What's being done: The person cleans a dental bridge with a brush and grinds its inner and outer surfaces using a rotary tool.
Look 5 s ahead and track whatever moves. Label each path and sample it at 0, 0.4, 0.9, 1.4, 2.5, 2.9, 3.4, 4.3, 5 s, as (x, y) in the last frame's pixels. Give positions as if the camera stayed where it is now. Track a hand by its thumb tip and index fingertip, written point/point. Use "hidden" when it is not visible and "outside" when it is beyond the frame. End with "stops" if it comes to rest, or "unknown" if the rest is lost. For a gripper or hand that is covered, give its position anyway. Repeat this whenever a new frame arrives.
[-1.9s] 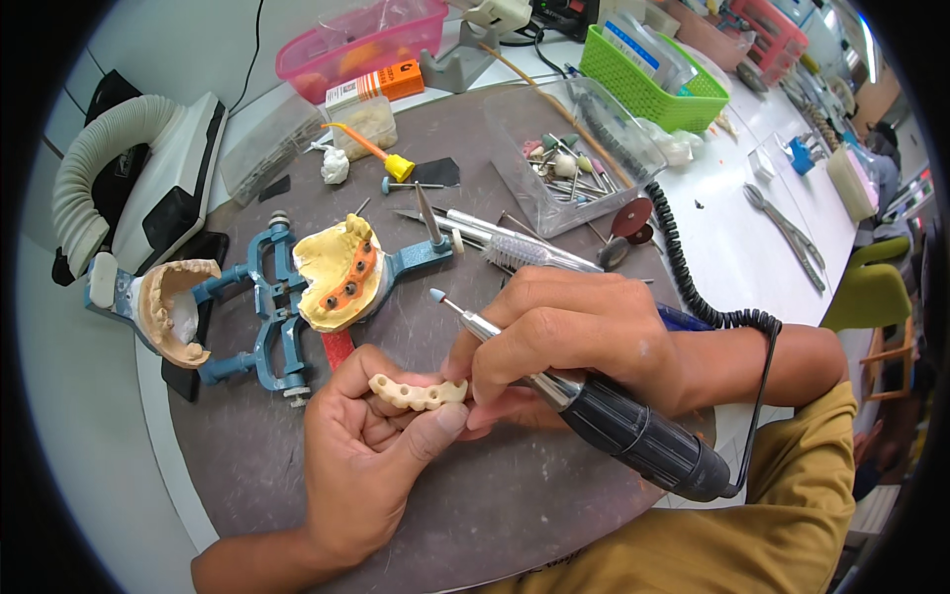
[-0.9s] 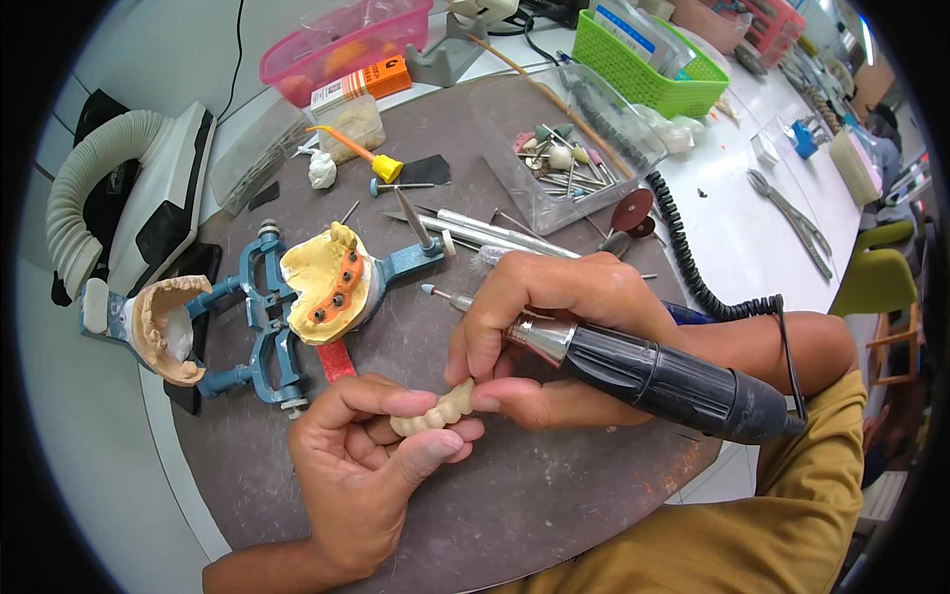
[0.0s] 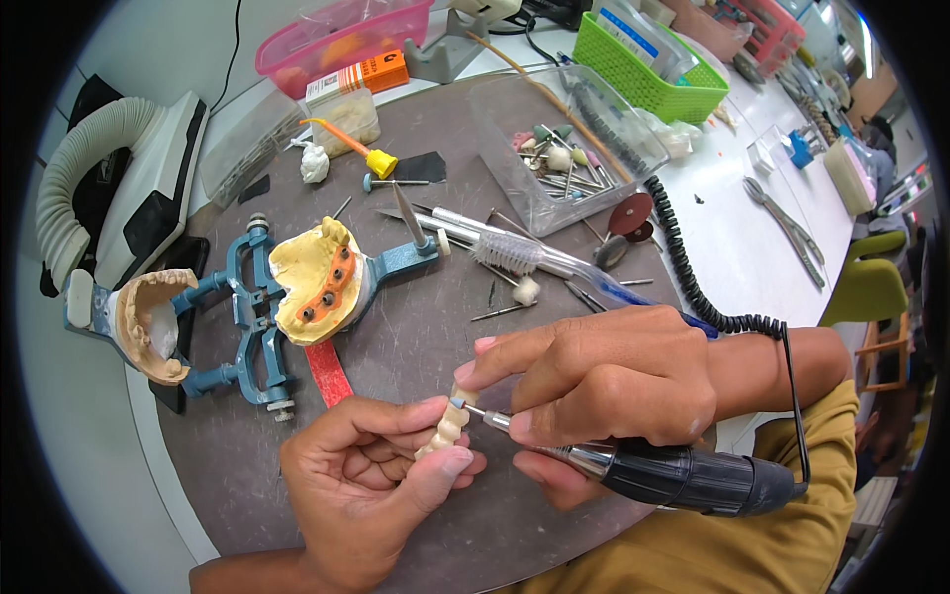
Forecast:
black rotary handpiece: (638, 469) (623, 470) (607, 476) (620, 470) (613, 480) (612, 485) (611, 482) (610, 477) (614, 475)
right hand: (511, 439)/(541, 417) (507, 446)/(532, 420) (502, 446)/(517, 423) (514, 439)/(533, 420) (505, 450)/(522, 432) (509, 450)/(526, 432) unknown

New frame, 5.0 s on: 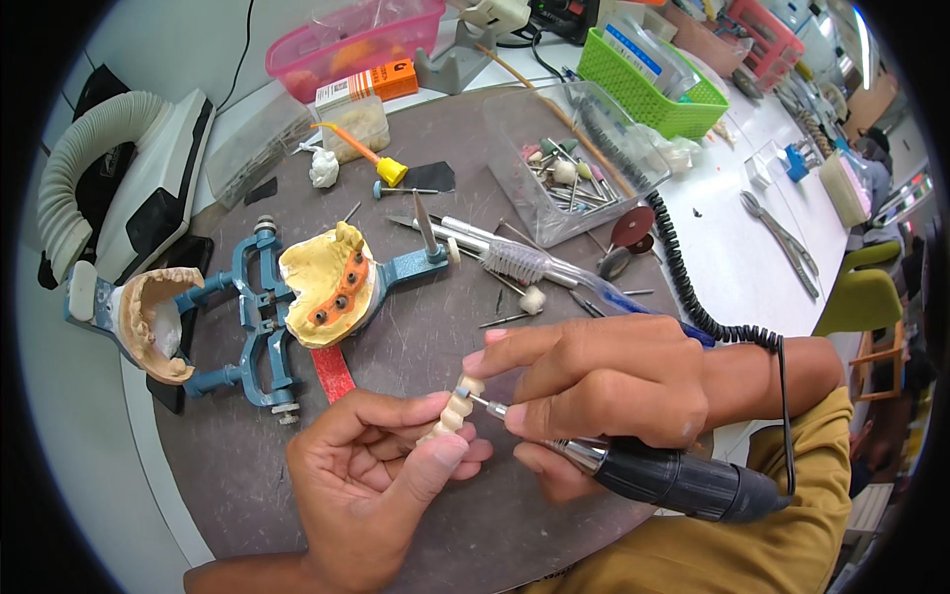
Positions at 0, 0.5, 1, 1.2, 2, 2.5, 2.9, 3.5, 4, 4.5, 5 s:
ivory dental bridge: (454, 411) (453, 409) (452, 415) (453, 419) (462, 397) (434, 394) (456, 398) stops
black rotary handpiece: (631, 466) (636, 477) (631, 481) (626, 491) (800, 238) (702, 264) (713, 275) stops
blue and clear toothbrush: (598, 287) (598, 287) (598, 287) (598, 287) (598, 287) (598, 287) (611, 307) (537, 425) (522, 418) (524, 425) (526, 438)
left hand: (438, 433)/(420, 402) (434, 432)/(415, 402) (444, 439)/(409, 406) (442, 439)/(408, 407) (443, 413)/(436, 395) (442, 428)/(426, 352) (473, 431)/(468, 348) (473, 434)/(473, 365) (466, 441)/(474, 372) (466, 437)/(474, 371) (467, 439)/(482, 369)
right hand: (519, 427)/(535, 412) (518, 435)/(539, 423) (514, 448)/(535, 428) (512, 460)/(525, 439) (756, 270)/(753, 252) (694, 301)/(705, 251) (662, 318)/(639, 288) (623, 397)/(563, 402) (610, 398)/(544, 400) (617, 400)/(549, 409) (613, 409)/(541, 430)

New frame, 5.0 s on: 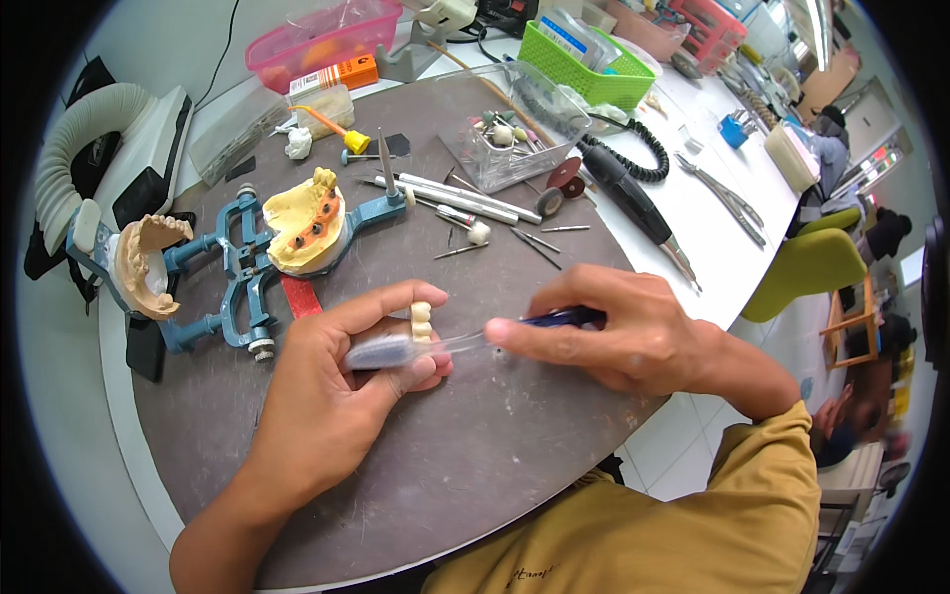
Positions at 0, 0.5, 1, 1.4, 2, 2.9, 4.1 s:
ivory dental bridge: (422, 327) (411, 320) (399, 312) (404, 323) (429, 314) (406, 301) (422, 316)
blue and clear toothbrush: (478, 337) (472, 317) (407, 219) (398, 222) (399, 221) (519, 303) (533, 304)
left hand: (428, 365)/(438, 301) (410, 334)/(386, 286) (354, 313)/(360, 275) (290, 310)/(314, 273) (425, 354)/(403, 257) (427, 326)/(413, 271) (436, 349)/(430, 275)
right hand: (564, 338)/(494, 340) (520, 363)/(511, 298) (441, 319)/(440, 298) (442, 325)/(432, 317) (448, 319)/(423, 277) (597, 305)/(547, 282) (643, 247)/(681, 255)

